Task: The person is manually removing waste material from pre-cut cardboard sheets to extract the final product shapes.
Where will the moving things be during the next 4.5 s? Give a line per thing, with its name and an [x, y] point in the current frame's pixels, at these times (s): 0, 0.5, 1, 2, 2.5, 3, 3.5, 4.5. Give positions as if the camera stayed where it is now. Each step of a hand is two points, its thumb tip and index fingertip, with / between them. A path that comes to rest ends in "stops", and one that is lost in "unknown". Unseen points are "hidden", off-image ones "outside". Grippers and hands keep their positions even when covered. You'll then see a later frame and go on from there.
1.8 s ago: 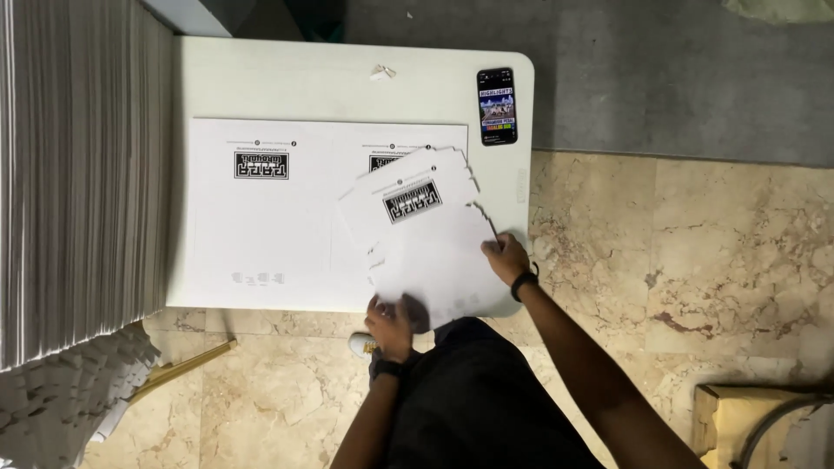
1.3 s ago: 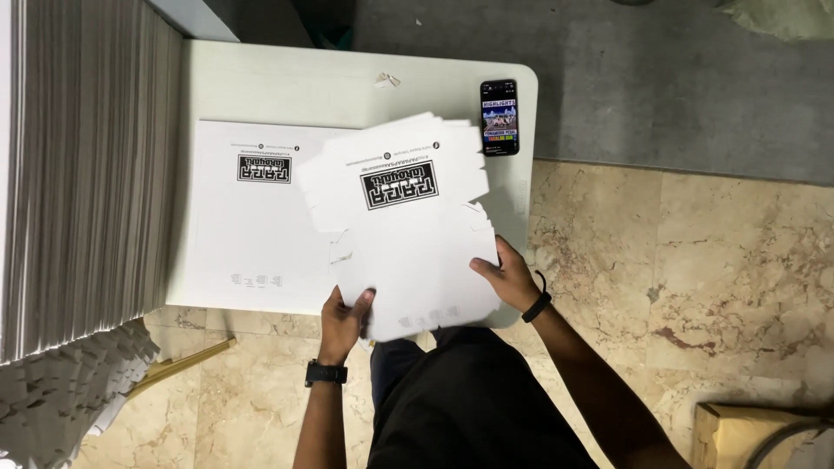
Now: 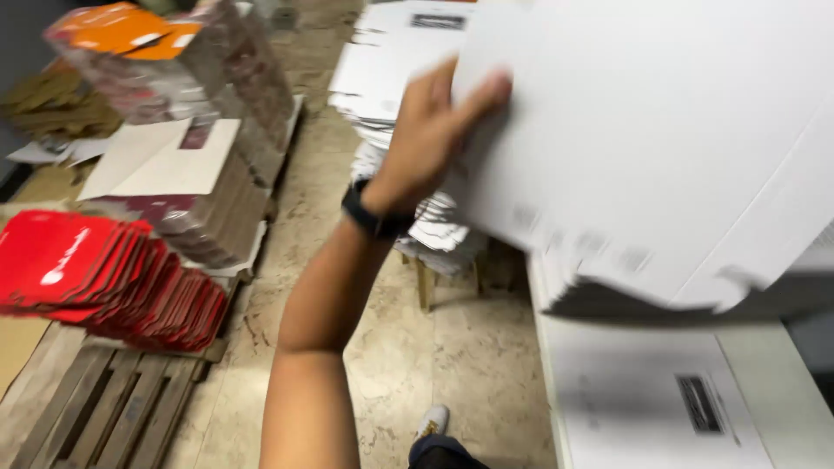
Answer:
bunch of white die-cut box blanks: [652, 130] [447, 55] hidden hidden hidden hidden hidden hidden
batch of white pre-cut cardboard sheets with two logos: [648, 430] [648, 430] [648, 430] [648, 430] [648, 430] [651, 462] [653, 467] outside
left hand: [504, 83]/[500, 88] [400, 62]/[365, 35] [497, 236]/[488, 225] outside outside outside outside [715, 354]/[719, 326]

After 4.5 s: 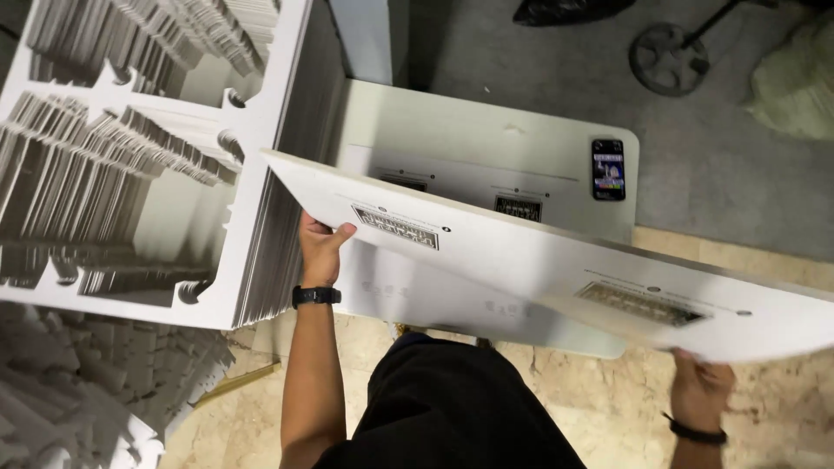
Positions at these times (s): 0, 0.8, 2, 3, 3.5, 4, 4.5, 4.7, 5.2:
batch of white pre-cut cardboard sheets with two logos: [502, 270] [450, 256] [437, 259] [429, 257] [420, 254] [420, 256] [423, 254] stops
left hand: [353, 224]/[328, 195] [381, 252]/[374, 251] [473, 322]/[457, 339] [517, 337]/[509, 326] [541, 355]/[562, 295] [543, 354]/[554, 291] [535, 347]/[554, 291] [533, 351]/[552, 288] [552, 311]/[562, 251]
right hand: [676, 349]/[673, 359] [564, 291]/[567, 291] [483, 334]/[478, 275] [555, 368]/[542, 371] [546, 367]/[532, 367] [549, 367]/[535, 374] [539, 341]/[534, 354] [543, 346]/[547, 353] [557, 285]/[555, 307]

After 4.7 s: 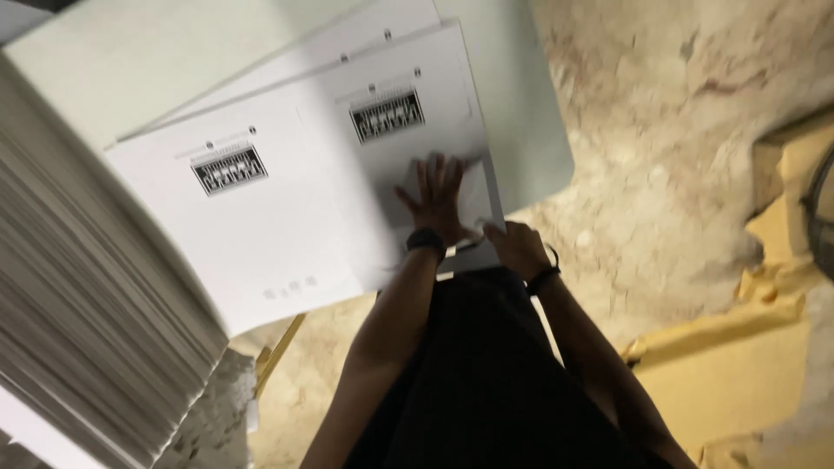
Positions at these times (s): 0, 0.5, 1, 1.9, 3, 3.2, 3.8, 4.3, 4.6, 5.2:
batch of white pre-cut cardboard sheets with two logos: [319, 182] [323, 187] [321, 185] [325, 188] [327, 177] [329, 177] [320, 171] [317, 183] [321, 192] [292, 174]
left hand: [474, 239]/[461, 162] [474, 187]/[447, 111] [467, 147]/[411, 100] [471, 142]/[393, 99] [457, 137]/[396, 93] [443, 110]/[376, 74] [437, 90]/[352, 72] [325, 98]/[296, 59] [333, 99]/[315, 76] [329, 94]/[305, 75]
right hand: [480, 232]/[490, 230] [462, 160]/[476, 177] [478, 137]/[487, 132] [472, 145]/[478, 139] [462, 69]/[473, 79] [451, 26]/[465, 57] [376, 121]/[373, 115] [438, 74]/[463, 78] [458, 73]/[468, 75] [426, 157]/[420, 172]

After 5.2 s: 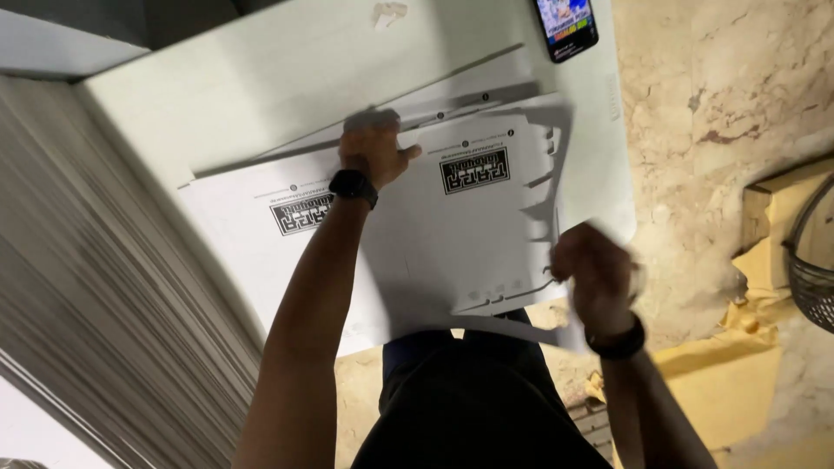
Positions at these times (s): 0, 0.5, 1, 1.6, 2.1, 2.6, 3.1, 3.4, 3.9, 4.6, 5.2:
batch of white pre-cut cardboard sheets with two logos: [394, 234] [385, 236] [388, 238] [385, 233] [384, 243] [395, 241] [404, 239] [414, 264] [426, 263] stops
left hand: [419, 149]/[396, 128] [415, 157]/[390, 145] [409, 174]/[394, 176] [402, 166]/[387, 169] [400, 190]/[388, 183] [393, 209]/[379, 184] [397, 330]/[401, 331] [414, 348]/[414, 345] [455, 339]/[454, 343] [480, 311]/[482, 321] [428, 332]/[439, 338]
right hand: [558, 240]/[549, 252] [403, 190]/[417, 216] [402, 188]/[412, 206] [414, 180]/[409, 197] [403, 204]/[413, 210] [398, 203]/[414, 215] [422, 242]/[435, 254] [448, 315]/[472, 318] [451, 302]/[470, 304] [469, 330]/[488, 325] [470, 337]/[489, 330]

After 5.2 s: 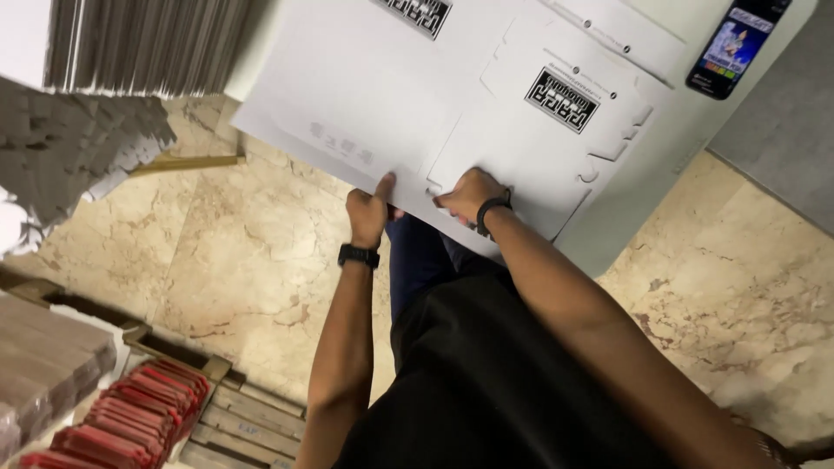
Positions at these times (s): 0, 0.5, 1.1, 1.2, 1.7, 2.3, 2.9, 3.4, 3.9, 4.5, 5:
batch of white pre-cut cardboard sheets with two logos: [459, 111] [464, 99] [473, 88] [477, 79] [461, 96] [478, 98] [469, 102] [465, 96] [468, 100] [475, 92] [474, 91]
left hand: [396, 174]/[393, 197] [398, 169]/[395, 203] [311, 116]/[289, 122] [301, 135]/[292, 126] [262, 89]/[256, 90] [308, 100]/[288, 84] [298, 111]/[280, 95] [297, 95]/[275, 102] [327, 133]/[322, 151] [344, 148]/[324, 165] [328, 133]/[313, 157]
right hand: [433, 202]/[451, 214] [446, 197]/[456, 205] [487, 99]/[484, 127] [485, 94]/[486, 118] [489, 102]/[483, 127] [342, 113]/[359, 140] [300, 98]/[320, 114] [317, 90]/[319, 105] [325, 138]/[339, 121] [344, 147]/[345, 56] [338, 149]/[347, 57]

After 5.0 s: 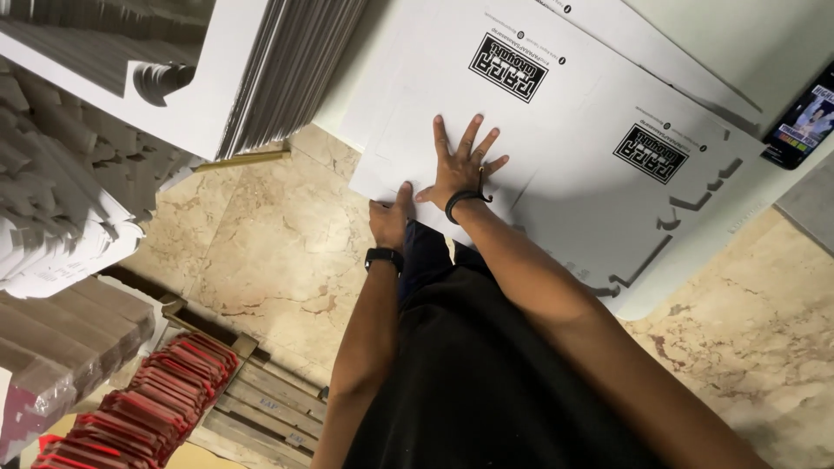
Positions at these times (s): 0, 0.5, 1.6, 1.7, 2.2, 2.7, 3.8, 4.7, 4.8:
batch of white pre-cut cardboard sheets with two logos: [554, 159] [545, 153] [541, 144] [544, 150] [547, 155] [545, 171] [546, 168] [544, 164] [544, 160]
left hand: [411, 183]/[388, 196] [409, 195]/[411, 210] [393, 187]/[369, 177] [385, 177]/[363, 176] [446, 198]/[458, 159] [487, 227]/[540, 168] [476, 221]/[539, 170] [405, 106]/[397, 64] [406, 106]/[398, 66]
right hand: [418, 197]/[439, 117] [423, 196]/[441, 116] [382, 165]/[421, 100] [377, 171]/[422, 104] [495, 254]/[489, 264] [505, 253]/[484, 246] [505, 235]/[485, 243] [486, 258]/[481, 257] [490, 264]/[492, 268]

